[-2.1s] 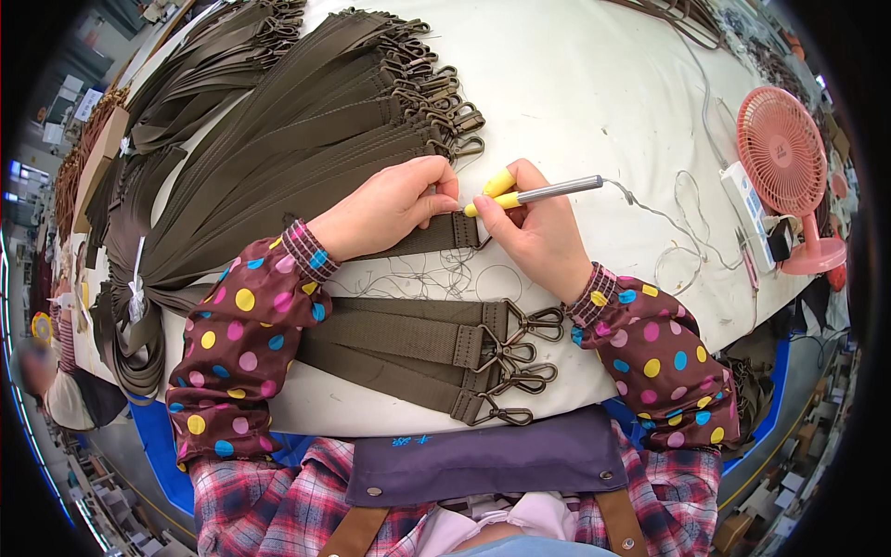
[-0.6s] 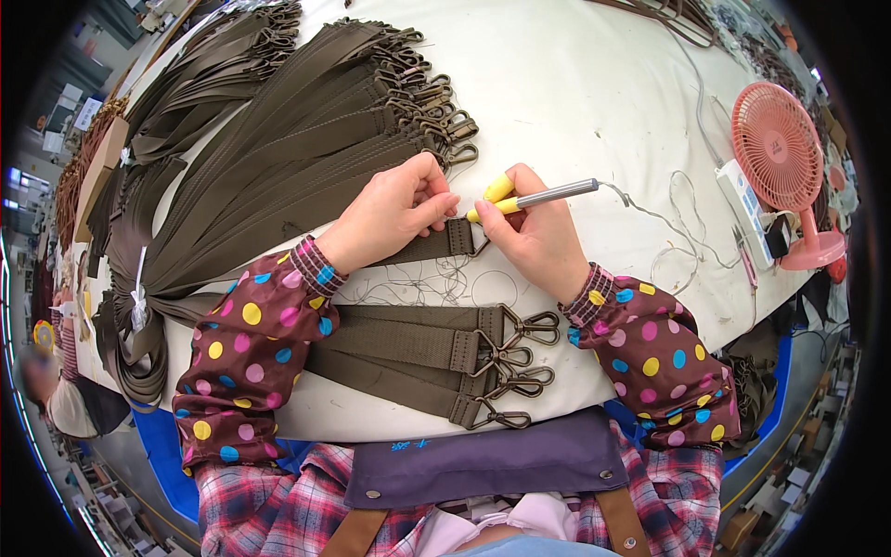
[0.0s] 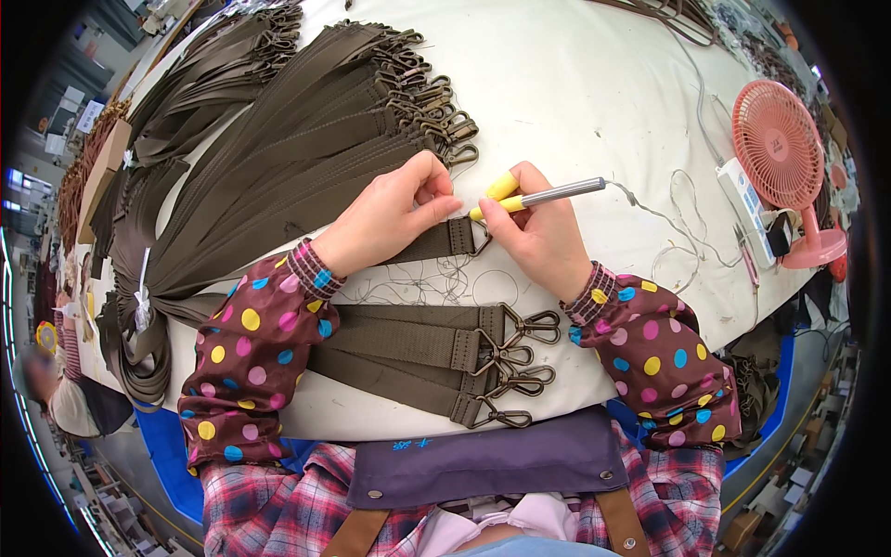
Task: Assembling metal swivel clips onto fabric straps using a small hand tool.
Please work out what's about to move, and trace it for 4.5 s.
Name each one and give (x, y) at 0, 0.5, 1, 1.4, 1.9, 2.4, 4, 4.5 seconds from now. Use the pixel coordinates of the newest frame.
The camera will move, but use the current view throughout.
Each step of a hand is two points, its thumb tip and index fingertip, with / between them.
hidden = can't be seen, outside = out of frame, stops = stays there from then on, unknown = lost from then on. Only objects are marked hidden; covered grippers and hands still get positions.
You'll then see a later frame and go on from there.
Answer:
yellow and silver corded heat pen: (539, 196) (543, 230) (528, 219) (516, 241) (514, 235) (534, 226) (540, 215) (539, 214)
olive strap with swivel clip: (425, 244) (428, 322) stops
olive strap with swivel clip: hidden (377, 185) (412, 215) (431, 251) (442, 270) (448, 245) stops
left hand: (460, 214)/(439, 198) (464, 347)/(450, 297) (422, 228)/(402, 206) (459, 264)/(443, 249) (444, 253)/(442, 230) (466, 260)/(462, 231) (457, 233)/(441, 228) unknown
right hand: (482, 203)/(500, 202) (492, 205)/(477, 197) (491, 213)/(494, 182) (475, 273)/(470, 220) (482, 245)/(488, 215) (506, 210)/(506, 190) (478, 229)/(500, 227) (476, 231)/(500, 227)

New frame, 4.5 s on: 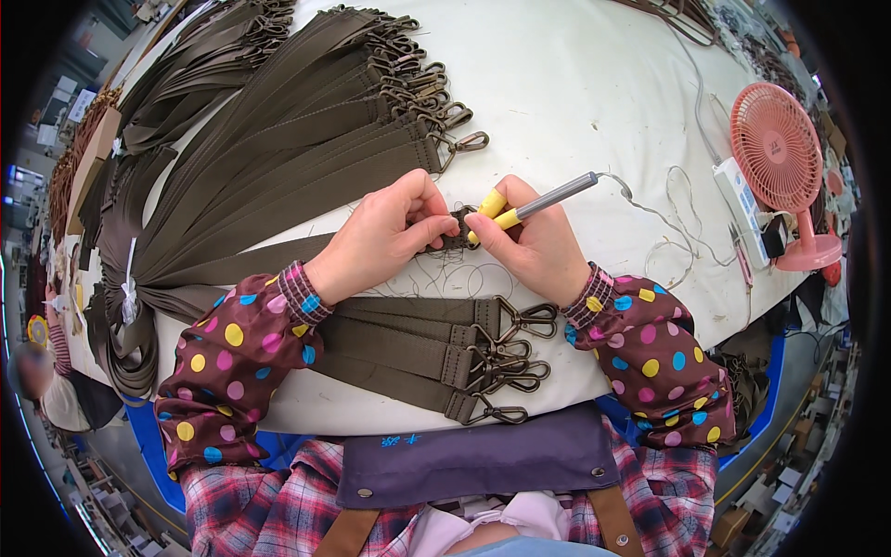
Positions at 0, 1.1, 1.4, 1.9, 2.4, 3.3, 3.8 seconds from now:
olive strap with swivel clip: (443, 237) (414, 244) (414, 244) (412, 246) (413, 246) (420, 236) (419, 237)
right hand: (469, 221)/(494, 218) (467, 219)/(490, 219) (471, 220)/(492, 221) (465, 222)/(488, 221) (465, 226)/(487, 221) (467, 200)/(489, 199) (466, 199)/(489, 198)

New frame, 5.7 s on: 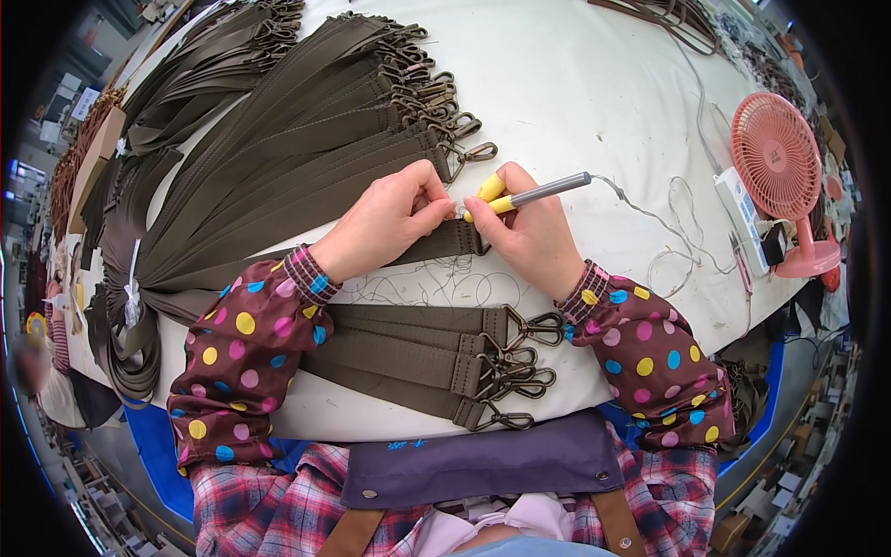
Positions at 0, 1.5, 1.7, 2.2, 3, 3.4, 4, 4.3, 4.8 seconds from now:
yellow and silver corded heat pen: (528, 196) (533, 216) (534, 215) (538, 213) (542, 211) (539, 211) (532, 197) (530, 198) (555, 194)
olive strap with swivel clip: (429, 244) (446, 237) (447, 236) (444, 232) (440, 244) (439, 244) (425, 239) (426, 238) (436, 241)
left hand: (451, 207)/(434, 205) (443, 229)/(428, 228) (446, 225)/(428, 224) (434, 226)/(420, 222) (460, 229)/(455, 222) (461, 228)/(456, 218) (449, 205)/(443, 201) (452, 206)/(442, 201) (464, 211)/(451, 202)
right hand: (468, 204)/(490, 202) (471, 225)/(492, 222) (471, 226)/(491, 222) (471, 223)/(495, 220) (479, 221)/(502, 218) (479, 223)/(500, 219) (469, 204)/(491, 203) (468, 203)/(490, 202) (491, 188)/(511, 193)

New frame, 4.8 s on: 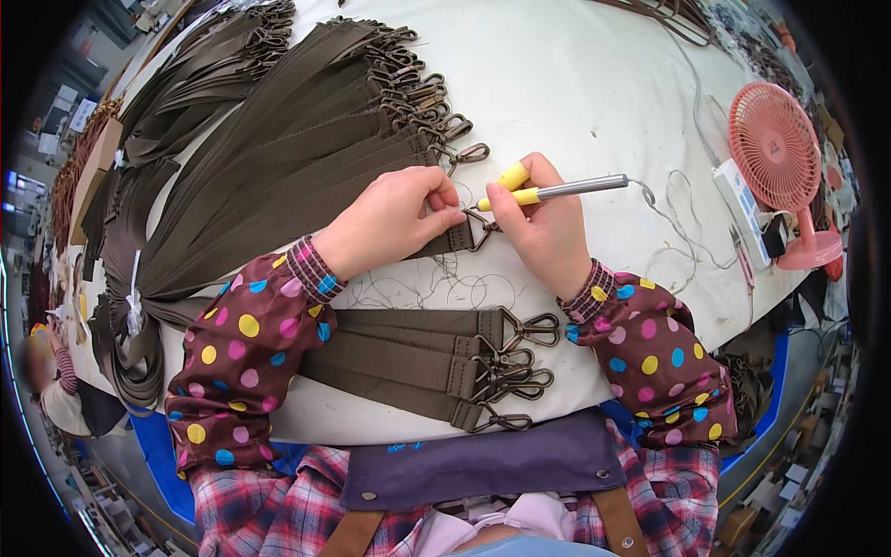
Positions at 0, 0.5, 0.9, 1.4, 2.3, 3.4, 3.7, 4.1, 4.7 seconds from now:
yellow and silver corded heat pen: (550, 192) (537, 194) (531, 196) (531, 194) (551, 264) (587, 225) (585, 218) (587, 225) (592, 215)
olive strap with swivel clip: (432, 244) (425, 242) (426, 241) (424, 242) (414, 318) hidden hidden hidden hidden
small bunch of olive straps with clips: (409, 362) (409, 362) (409, 362) (409, 362) (409, 362) (175, 288) (136, 360) stops
left hand: (459, 213)/(446, 204) (448, 200)/(430, 200) (454, 195)/(435, 199) (452, 199)/(435, 199) (344, 399)/(387, 322) (139, 288)/(126, 246) (86, 343)/(60, 337) (283, 304)/(252, 257) (486, 347)/(500, 279)
right hand: (484, 189)/(505, 193) (475, 198)/(495, 199) (470, 202)/(493, 202) (471, 200)/(490, 199) (506, 244)/(504, 231) (542, 196)/(532, 186) (546, 187)/(536, 181) (547, 191)/(538, 182) (553, 178)/(552, 169)

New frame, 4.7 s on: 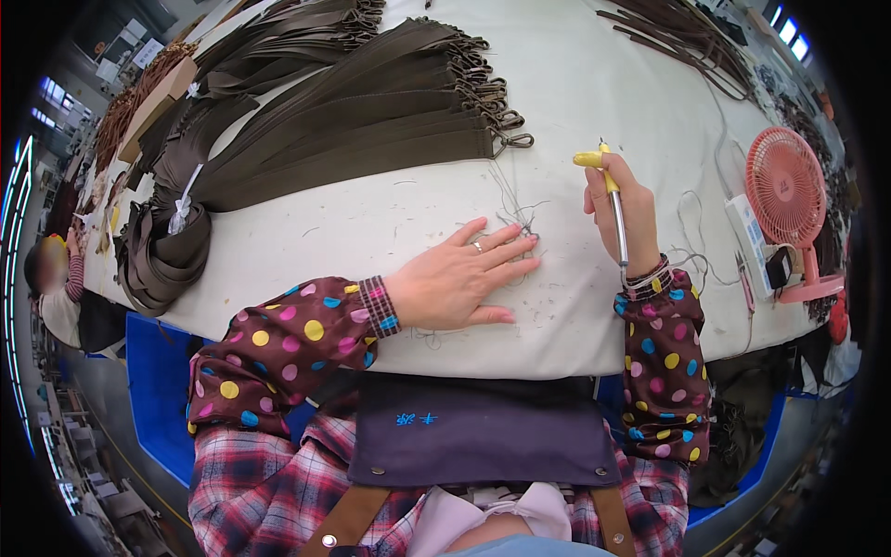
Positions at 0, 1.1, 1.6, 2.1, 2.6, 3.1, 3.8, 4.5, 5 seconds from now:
yellow and silver corded heat pen: (615, 206) (616, 214) (628, 219) (610, 221) (570, 219) (511, 247) (532, 207) (534, 168) (541, 216)
large fanned bundle of olive straps with clips: (376, 114) (386, 115) (373, 126) (398, 143) (399, 164) (378, 161) (383, 146) (399, 119) (408, 108)
olive strap with swivel clip: hidden hidden hidden hidden hidden hidden (434, 213) (431, 177) (427, 201)
left hand: (507, 311)/(530, 253) (397, 122)/(390, 114) (437, 127)/(433, 123) (377, 57)/(364, 56) (370, 94)/(357, 88) (257, 137)/(257, 138) (237, 132)/(236, 142) (378, 142)/(381, 128) (396, 145)/(386, 123)
right hand: (587, 170)/(587, 163) (592, 186)/(591, 179) (603, 202)/(596, 194) (584, 199)/(585, 190) (531, 222)/(545, 186) (486, 256)/(486, 224) (504, 216)/(509, 184) (507, 168)/(518, 145) (513, 215)/(520, 191)

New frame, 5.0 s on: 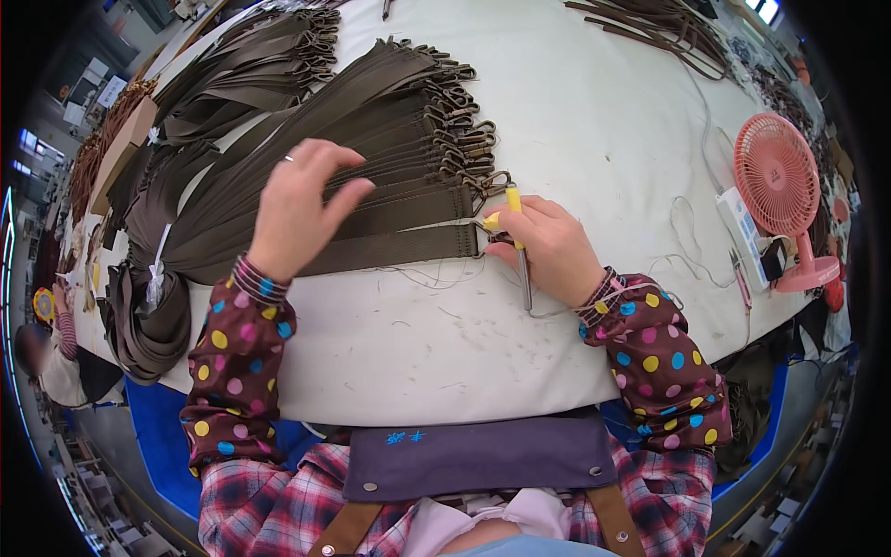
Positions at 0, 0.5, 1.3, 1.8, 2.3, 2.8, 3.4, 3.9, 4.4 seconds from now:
yellow and silver corded heat pen: (519, 245) (525, 263) (531, 282) (554, 262) (532, 274) (569, 244) (557, 225) (558, 223) (572, 221)
large fanned bundle of olive straps with clips: (362, 146) (355, 165) (356, 174) (356, 174) (356, 174) (356, 174) (343, 171) (340, 176) (341, 184)
olive strap with swivel clip: (397, 248) (395, 264) (402, 281) (433, 272) (446, 272) (453, 265) (397, 274) (400, 282) (455, 273)
left hand: (355, 190)/(341, 167) (239, 208)/(233, 204) (361, 233)/(368, 204) (442, 286)/(452, 247) (453, 288)/(442, 252) (459, 279)/(459, 253) (227, 180)/(213, 163) (196, 220)/(194, 217) (443, 284)/(458, 265)
right hand: (489, 247)/(494, 223) (502, 261)/(507, 244) (509, 281)/(512, 267) (519, 251)/(518, 230) (505, 259)/(498, 233) (517, 228)/(505, 208) (514, 218)/(497, 236) (511, 223)/(501, 232) (524, 222)/(528, 227)

